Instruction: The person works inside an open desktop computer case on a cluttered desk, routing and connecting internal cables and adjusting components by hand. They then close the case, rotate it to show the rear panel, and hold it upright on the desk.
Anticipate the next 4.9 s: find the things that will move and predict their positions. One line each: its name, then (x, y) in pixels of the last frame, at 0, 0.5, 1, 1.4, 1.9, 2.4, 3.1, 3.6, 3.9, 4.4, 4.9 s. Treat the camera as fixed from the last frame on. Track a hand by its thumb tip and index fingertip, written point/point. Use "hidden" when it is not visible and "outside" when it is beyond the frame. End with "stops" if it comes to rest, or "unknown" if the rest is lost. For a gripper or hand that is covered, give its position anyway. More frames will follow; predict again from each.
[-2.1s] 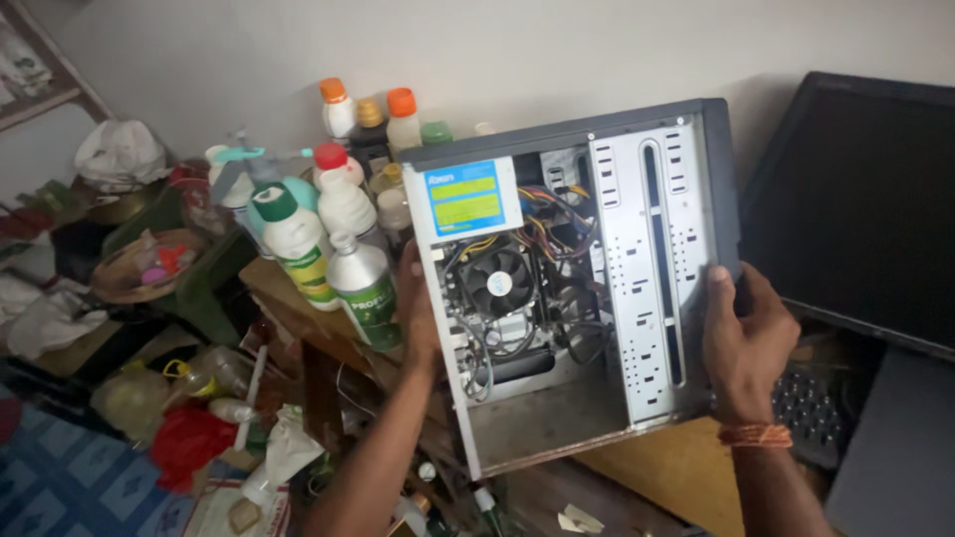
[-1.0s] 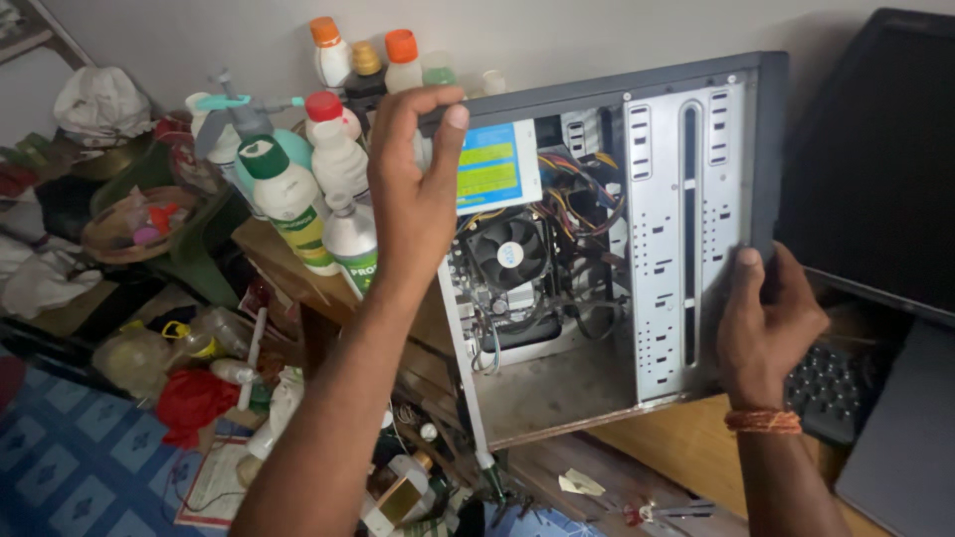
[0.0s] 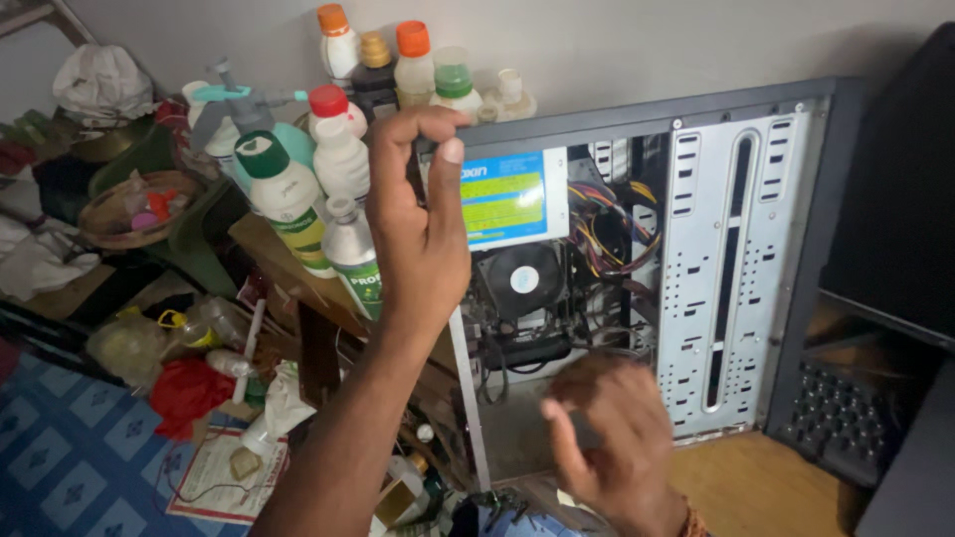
open desktop computer case: (630, 286) (636, 287) (635, 282) (644, 297) (608, 314) (619, 329) (627, 341) (645, 338) (652, 329) stops
left hand: (454, 144)/(451, 144) (451, 141)/(448, 143) (450, 140)/(447, 136) (459, 149)/(454, 147) (452, 186)/(446, 167) (478, 228)/(479, 182) (497, 227)/(501, 191) (507, 226)/(510, 188) (509, 222)/(512, 185) (505, 221)/(510, 182) (505, 216)/(512, 176)
right hand: (550, 399)/(567, 407) (536, 400)/(497, 322) (521, 391)/(494, 312) (535, 407)/(536, 343) (511, 399)/(517, 354) (531, 400)/(535, 346) (560, 398)/(537, 338) (560, 397)/(543, 346) (561, 389)/(553, 335) stops

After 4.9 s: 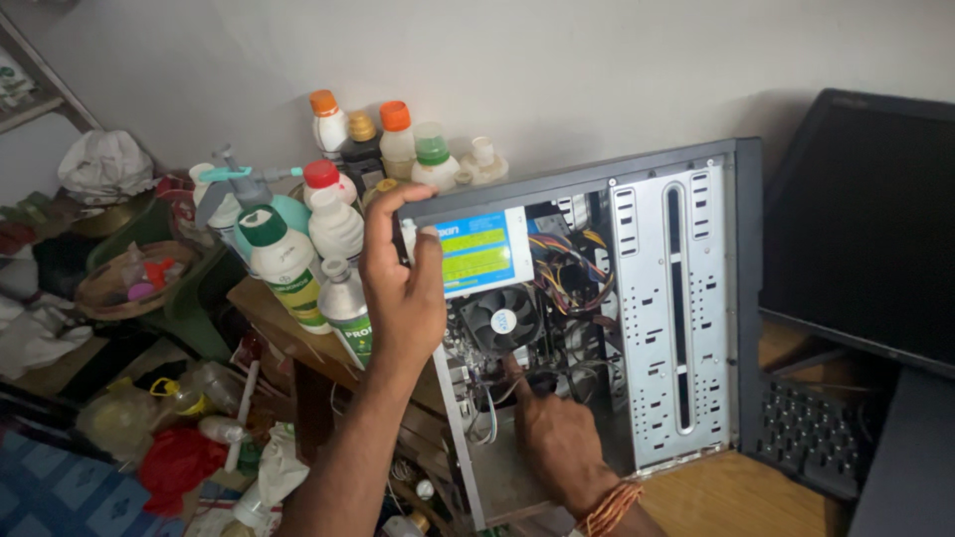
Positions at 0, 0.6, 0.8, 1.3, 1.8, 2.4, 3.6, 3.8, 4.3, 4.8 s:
open desktop computer case: (588, 322) (585, 324) (584, 323) (584, 321) (580, 321) (580, 319) (574, 305) (573, 301) (584, 300) (596, 303)
left hand: (425, 234)/(425, 192) (421, 236)/(420, 193) (420, 236)/(419, 192) (418, 235)/(417, 190) (411, 234)/(410, 191) (411, 233)/(410, 189) (402, 225)/(399, 175) (398, 219)/(399, 179) (410, 217)/(412, 178) (423, 224)/(424, 186)
right hand: (527, 412)/(519, 357) (531, 430)/(534, 365) (531, 429)/(535, 367) (534, 449)/(555, 439) (537, 433)/(553, 384) (537, 430)/(547, 404) (529, 426)/(554, 402) (525, 427)/(518, 358) (520, 413)/(510, 349) (524, 421)/(536, 358)

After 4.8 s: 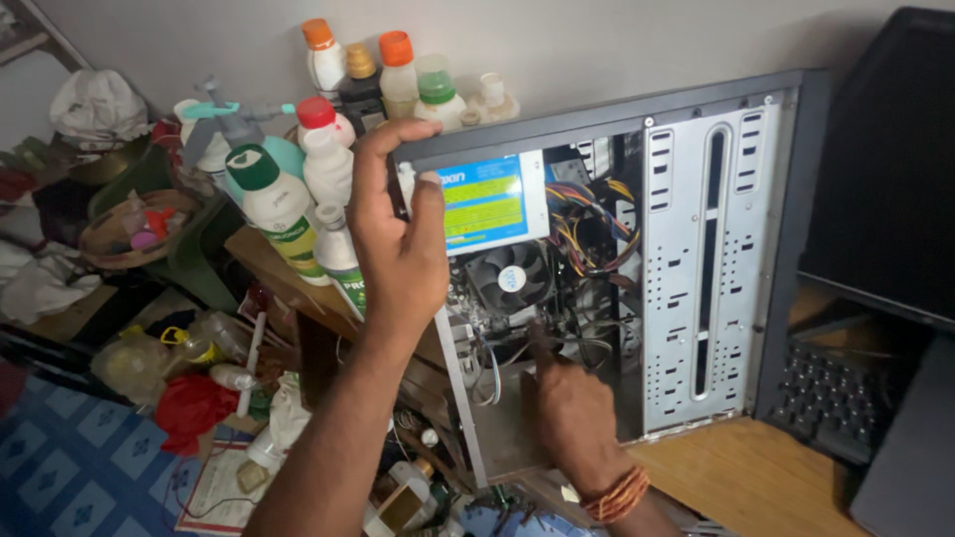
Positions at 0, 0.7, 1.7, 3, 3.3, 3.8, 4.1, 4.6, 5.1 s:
open desktop computer case: (612, 268) (608, 263) (608, 265) (599, 258) (599, 258) (595, 258) stops
right hand: (529, 381)/(542, 319) (534, 362)/(548, 298) (529, 327)/(534, 278) (477, 324)/(478, 327) (492, 299)/(513, 246) (515, 291)/(539, 236) (502, 338)/(485, 285) (500, 368)/(496, 336) (517, 335)/(529, 268)

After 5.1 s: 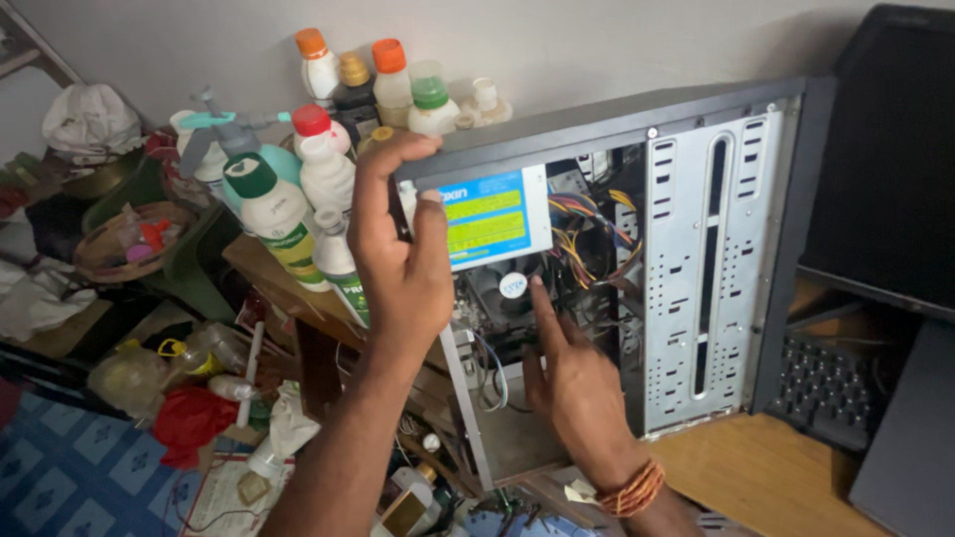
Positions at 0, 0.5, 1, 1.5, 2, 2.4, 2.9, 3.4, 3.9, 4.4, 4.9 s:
right hand: (532, 350)/(543, 280) (541, 359)/(538, 285) (530, 383)/(510, 367) (525, 393)/(505, 344) (517, 411)/(513, 395) (526, 401)/(494, 339) (521, 404)/(509, 331) (532, 388)/(522, 320) (532, 384)/(523, 318) (552, 394)/(549, 320) (530, 408)/(509, 355)

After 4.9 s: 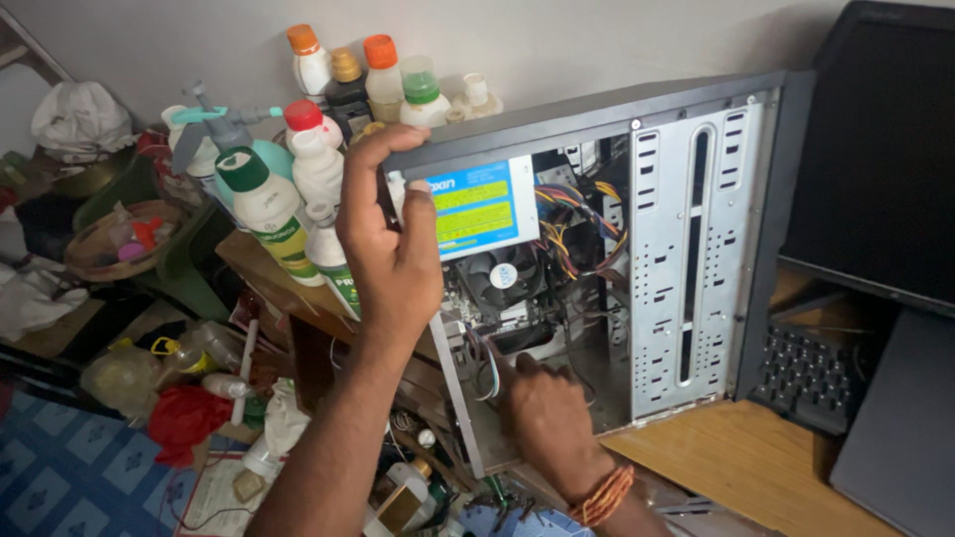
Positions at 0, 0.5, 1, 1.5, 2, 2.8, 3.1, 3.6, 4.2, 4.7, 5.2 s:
open desktop computer case: (601, 261) (602, 261) (604, 262) (609, 263) (613, 269) (619, 269) (621, 269) (625, 270) stops
right hand: (520, 400)/(499, 348) (509, 394)/(505, 321) (540, 362)/(554, 318) (562, 322)/(566, 306) (562, 320)/(567, 314) (568, 324)/(579, 310) (540, 338)/(552, 314) (563, 350)/(563, 330) (570, 353)/(581, 308) (596, 284)/(588, 281) (582, 282)/(580, 279)

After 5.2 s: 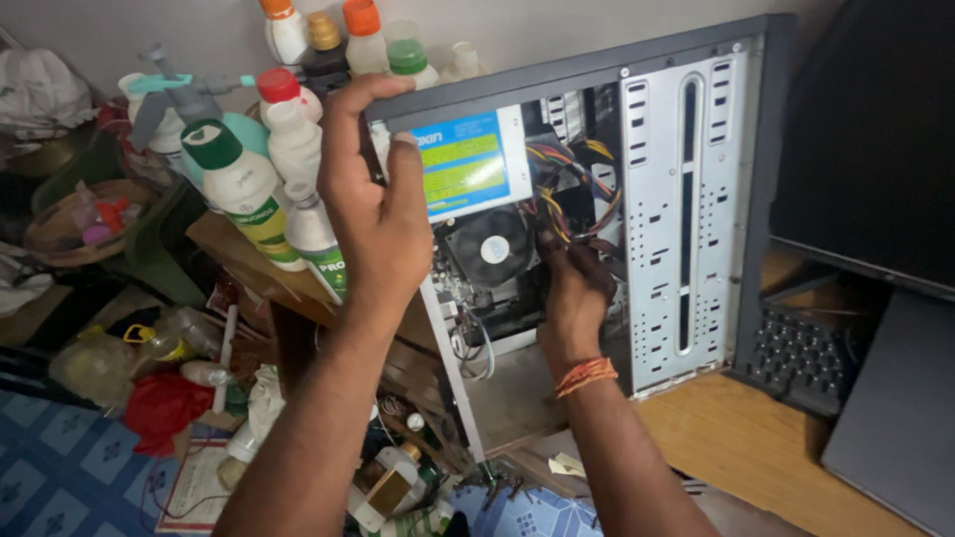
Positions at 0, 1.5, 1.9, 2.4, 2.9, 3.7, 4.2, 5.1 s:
left hand: (400, 143)/(402, 94) (396, 155)/(397, 109) (391, 158)/(392, 114) (401, 160)/(400, 117) (403, 161)/(402, 118) (405, 154)/(405, 114) (404, 155)/(403, 112) (396, 156)/(396, 112)
right hand: (552, 249)/(550, 246) (509, 403)/(518, 386) (478, 327)/(477, 316) (469, 309)/(474, 328) (467, 310)/(484, 334) (495, 332)/(454, 286) (492, 336)/(453, 282) (501, 328)/(500, 311)

